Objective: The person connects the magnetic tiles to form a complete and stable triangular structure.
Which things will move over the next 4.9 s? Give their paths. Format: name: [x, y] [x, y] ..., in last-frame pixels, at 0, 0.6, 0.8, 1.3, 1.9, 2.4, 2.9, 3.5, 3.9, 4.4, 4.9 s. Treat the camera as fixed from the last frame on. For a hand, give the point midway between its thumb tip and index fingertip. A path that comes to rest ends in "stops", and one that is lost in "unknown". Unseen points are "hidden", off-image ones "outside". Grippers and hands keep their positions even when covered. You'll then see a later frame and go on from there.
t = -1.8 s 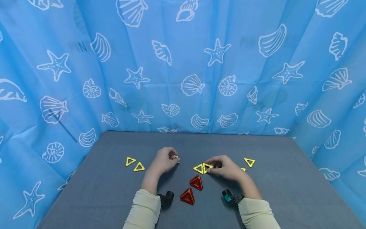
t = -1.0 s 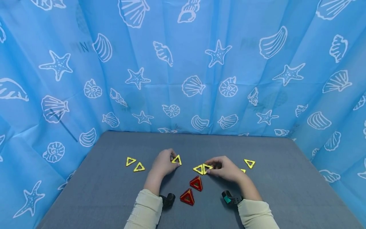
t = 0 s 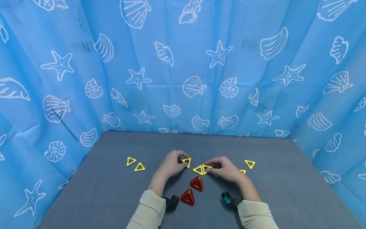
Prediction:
yellow and red triangular magnetic tile: [187, 162] [193, 165] [193, 166] [195, 166] stops
yellow and red triangular magnetic tile: [206, 169] [203, 169] [203, 169] [202, 168] stops
yellow and red triangular magnetic tile: [242, 172] [242, 172] [242, 172] [242, 172] [242, 172] [242, 172] [242, 172] [241, 173] [241, 174] [240, 174] [230, 172]
left hand: [191, 161] [197, 162] [198, 162] [199, 165] [201, 166] [203, 166] [203, 168] [201, 166] stops
right hand: [209, 167] [207, 167] [207, 166] [207, 164] [204, 165] [207, 162] [224, 160] [240, 169] [248, 176] [247, 176] [237, 174]

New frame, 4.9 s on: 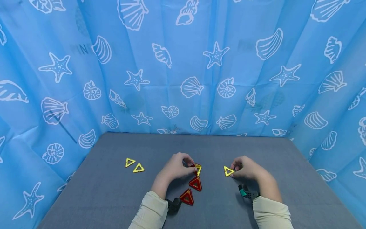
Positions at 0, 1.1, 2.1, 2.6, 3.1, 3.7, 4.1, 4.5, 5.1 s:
yellow and red triangular magnetic tile: [228, 171] [208, 170] [206, 170] [203, 169] stops
right hand: [235, 174] [215, 171] [213, 171] [208, 167] [207, 166] [205, 167] [205, 166] [204, 166] [217, 160]

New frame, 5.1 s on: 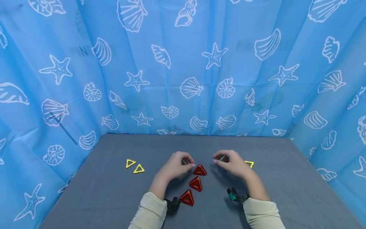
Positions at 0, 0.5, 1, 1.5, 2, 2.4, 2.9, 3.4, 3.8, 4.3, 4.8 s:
yellow and red triangular magnetic tile: [250, 164] [249, 164] [249, 165] [248, 165] [246, 165] [244, 165] [236, 163] [229, 164] [218, 163] [205, 160] [202, 156]
yellow and red triangular magnetic tile: [139, 169] [139, 169] [139, 170] [139, 168] [146, 168] [149, 168] [153, 168] [158, 169] [164, 167] [179, 164] [185, 163]
left hand: [198, 166] [183, 161] [147, 164] [142, 170] [148, 170] [152, 170] [154, 169] [159, 170] [166, 167] [181, 165] [187, 164]
right hand: [217, 160] [241, 158] [255, 162] [255, 165] [253, 166] [251, 166] [243, 165] [235, 166] [223, 165] [210, 161] [207, 158]

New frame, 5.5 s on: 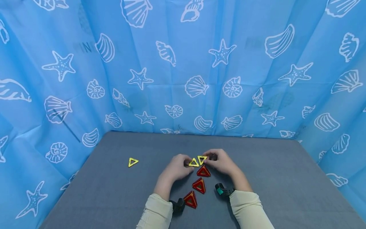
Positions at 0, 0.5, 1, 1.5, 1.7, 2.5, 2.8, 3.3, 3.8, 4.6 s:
yellow and red triangular magnetic tile: [133, 162] [133, 162] [133, 162] [133, 162] [133, 160] [140, 160] [142, 159] [156, 157] [176, 159] [187, 163]
left hand: [197, 165] [196, 162] [171, 153] [133, 156] [135, 160] [143, 161] [145, 159] [158, 156] [178, 157] [192, 161]

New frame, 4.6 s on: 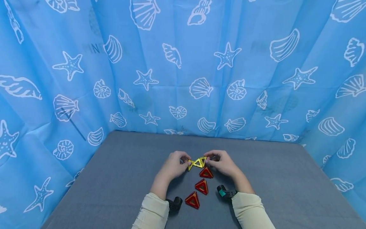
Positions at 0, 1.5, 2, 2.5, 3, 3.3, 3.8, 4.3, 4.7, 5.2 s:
left hand: [195, 162] [198, 162] [200, 161] [200, 163] [200, 164] [201, 164] [200, 163] [191, 156] [174, 177] [162, 190]

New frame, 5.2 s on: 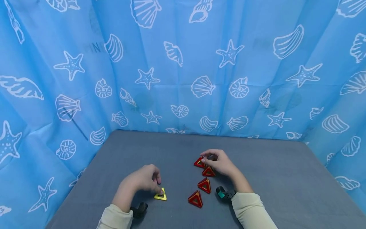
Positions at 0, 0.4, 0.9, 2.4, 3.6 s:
yellow and red triangular magnetic tile: [161, 195] [161, 189] [162, 182] [189, 159] [196, 161]
left hand: [165, 189] [164, 187] [165, 179] [192, 160] [201, 160]

